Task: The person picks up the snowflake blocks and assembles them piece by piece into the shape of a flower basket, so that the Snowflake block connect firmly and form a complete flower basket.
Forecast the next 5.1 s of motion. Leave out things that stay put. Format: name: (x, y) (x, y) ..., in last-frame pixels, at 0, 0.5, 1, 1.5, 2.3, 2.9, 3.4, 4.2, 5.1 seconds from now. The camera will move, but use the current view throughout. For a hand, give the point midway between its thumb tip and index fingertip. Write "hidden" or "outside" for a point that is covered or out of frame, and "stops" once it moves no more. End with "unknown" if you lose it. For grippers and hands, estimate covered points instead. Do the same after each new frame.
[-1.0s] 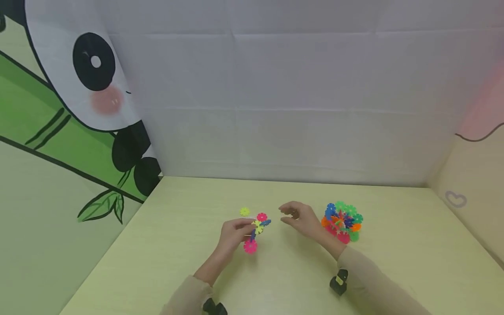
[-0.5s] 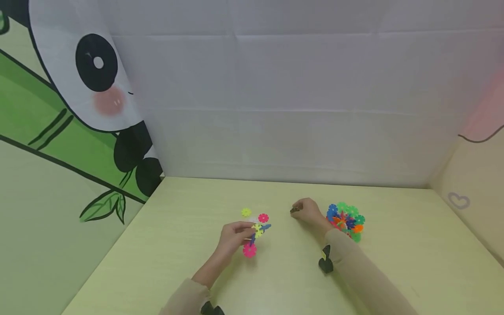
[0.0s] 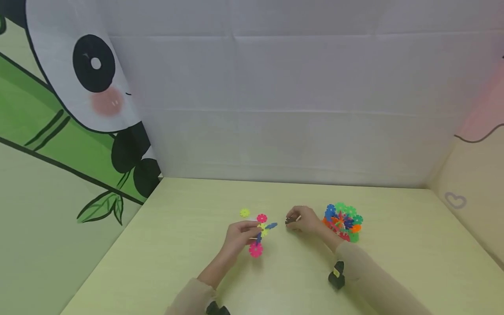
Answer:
pink, blue and yellow snowflake chain: (261, 235) (268, 237) (267, 237) (236, 230) (241, 232) (262, 234) (260, 236) (265, 250) (257, 248)
brown snowflake block: (289, 220) (288, 224) (285, 225) (253, 215) (259, 218) (278, 220) (277, 221) (274, 230) (267, 228)
pink snowflake block: (261, 218) (261, 218) (261, 218) (261, 218) (271, 221) (289, 223) (288, 225) (284, 229) (277, 225)
left hand: (254, 226) (263, 227) (260, 227) (229, 221) (234, 223) (254, 225) (252, 227) (262, 228) (257, 223)
right hand: (280, 221) (279, 223) (274, 222) (260, 212) (264, 221) (283, 223) (282, 225) (277, 230) (269, 224)

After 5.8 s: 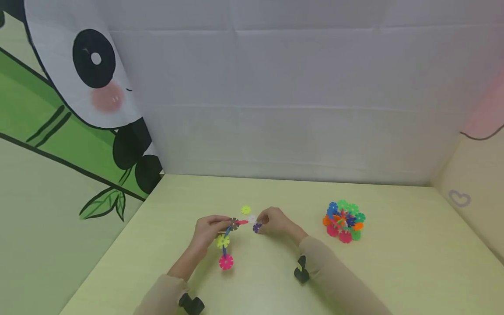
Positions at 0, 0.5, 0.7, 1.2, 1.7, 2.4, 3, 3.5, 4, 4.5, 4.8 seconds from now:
pink, blue and yellow snowflake chain: (224, 243) (236, 244) (243, 245) (255, 247) (253, 249) (263, 245) (242, 232) (214, 231) (222, 233) (244, 237) (256, 240)
brown snowflake block: (234, 224) (246, 224) (253, 225) (267, 227) (266, 229) (273, 226) (251, 213) (222, 211) (231, 213) (254, 216) (265, 219)
pink snowflake block: (243, 222) (255, 222) (263, 224) (276, 226) (274, 229) (282, 226) (259, 213) (230, 211) (240, 213) (262, 216) (273, 216)
purple snowflake block: (257, 227) (267, 230) (279, 224) (286, 225) (284, 230) (291, 228) (268, 213) (240, 210) (249, 212) (272, 215) (282, 214)
white snowflake block: (252, 218) (252, 218) (252, 218) (252, 218) (252, 218) (252, 218) (252, 218) (252, 218) (258, 227) (283, 233) (292, 223)
left hand: (224, 220) (236, 220) (244, 221) (258, 222) (257, 225) (265, 223) (242, 211) (213, 209) (223, 211) (244, 214) (253, 215)
right hand: (251, 227) (262, 228) (272, 223) (280, 223) (277, 228) (285, 225) (270, 211) (244, 217) (252, 228) (274, 232) (285, 222)

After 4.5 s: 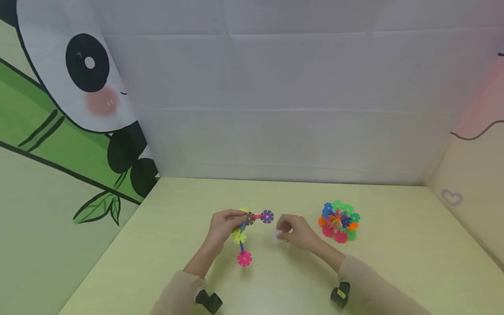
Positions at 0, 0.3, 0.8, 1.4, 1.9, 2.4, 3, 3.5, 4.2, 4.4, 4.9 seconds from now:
pink, blue and yellow snowflake chain: (239, 239) (252, 242) (251, 245) (260, 253) (262, 258) (262, 260) (254, 258) (209, 253) (206, 257) (211, 258) (237, 258)
brown snowflake block: (249, 218) (260, 220) (259, 223) (262, 230) (263, 236) (264, 238) (254, 235) (208, 231) (206, 234) (211, 235) (237, 235)
pink snowflake block: (257, 217) (268, 217) (268, 220) (267, 223) (269, 228) (270, 230) (260, 227) (214, 223) (212, 225) (218, 226) (244, 227)
purple snowflake block: (267, 216) (277, 215) (277, 218) (276, 218) (277, 221) (278, 224) (267, 222) (221, 217) (219, 220) (225, 220) (252, 221)
white snowflake block: (278, 234) (287, 224) (287, 223) (286, 222) (287, 223) (288, 225) (276, 221) (231, 217) (229, 220) (234, 222) (262, 222)
yellow snowflake block: (243, 210) (243, 210) (243, 210) (243, 210) (243, 210) (243, 210) (243, 210) (243, 210) (243, 214) (248, 219) (275, 224)
left hand: (239, 216) (249, 217) (249, 220) (259, 218) (267, 217) (268, 219) (256, 217) (212, 213) (209, 216) (215, 217) (242, 217)
right hand: (269, 233) (280, 223) (279, 223) (278, 223) (279, 224) (279, 225) (268, 222) (245, 209) (236, 215) (242, 221) (268, 224)

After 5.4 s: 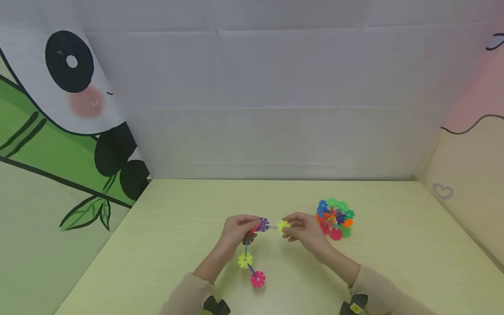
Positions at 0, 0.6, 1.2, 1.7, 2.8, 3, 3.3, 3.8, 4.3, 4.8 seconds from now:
pink, blue and yellow snowflake chain: (246, 261) (252, 243) (253, 233) (253, 219) (244, 204) (249, 205) (256, 206) (264, 199) (270, 204) (272, 207)
brown snowflake block: (247, 239) (255, 224) (268, 218) (271, 208) (258, 191) (264, 191) (271, 193) (279, 191) (287, 197) (290, 203)
pink snowflake block: (255, 230) (263, 217) (278, 221) (280, 213) (269, 193) (274, 194) (281, 196) (289, 194) (296, 201) (298, 208)
purple snowflake block: (263, 224) (271, 212) (288, 223) (288, 216) (277, 195) (283, 196) (289, 199) (297, 199) (305, 206) (306, 212)
white snowflake block: (273, 226) (280, 215) (292, 233) (289, 225) (280, 204) (285, 205) (292, 207) (300, 206) (307, 215) (307, 221)
yellow snowflake block: (283, 227) (289, 219) (297, 243) (292, 234) (283, 212) (288, 213) (295, 215) (303, 214) (308, 222) (309, 227)
multicolored snowflake basket body: (335, 219) (335, 219) (335, 219) (334, 220) (291, 230) (284, 233) stops
left hand: (254, 220) (258, 210) (262, 221) (253, 218) (242, 203) (248, 203) (255, 204) (254, 213) (259, 214) (259, 218)
right hand: (276, 225) (282, 217) (277, 225) (306, 204) (291, 215) (284, 217) (288, 215) (295, 215) (301, 222) (303, 229)

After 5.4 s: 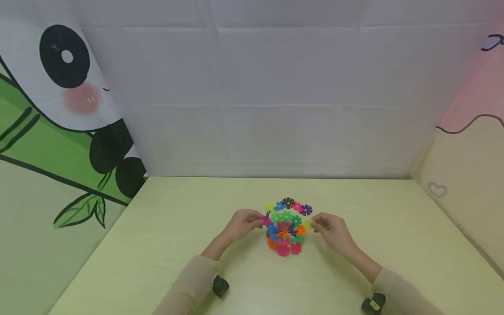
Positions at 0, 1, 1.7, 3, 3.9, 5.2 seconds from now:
pink, blue and yellow snowflake chain: (270, 209) (271, 210) (269, 207) (271, 208) (270, 208) (251, 193)
brown snowflake block: (288, 203) (290, 204) (286, 200) (289, 202) (288, 202) (264, 186)
pink snowflake block: (297, 207) (298, 208) (295, 204) (297, 205) (297, 206) (271, 191)
purple snowflake block: (306, 210) (305, 211) (303, 207) (305, 208) (304, 208) (277, 197)
white snowflake block: (307, 218) hidden (303, 214) (306, 215) (305, 215) (279, 206)
yellow snowflake block: (308, 224) (305, 223) (303, 220) (306, 221) (306, 221) (280, 215)
multicolored snowflake basket body: (285, 234) (285, 232) (285, 232) (285, 232) (285, 232) (266, 219)
right hand: (303, 224) (300, 223) (298, 220) (302, 220) (302, 220) (275, 214)

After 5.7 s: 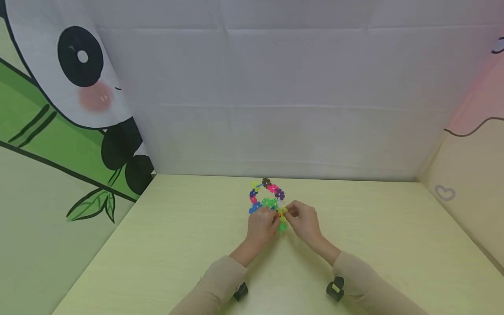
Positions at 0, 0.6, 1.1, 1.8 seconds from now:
right hand: (277, 211) (277, 211) (279, 217) (275, 230)

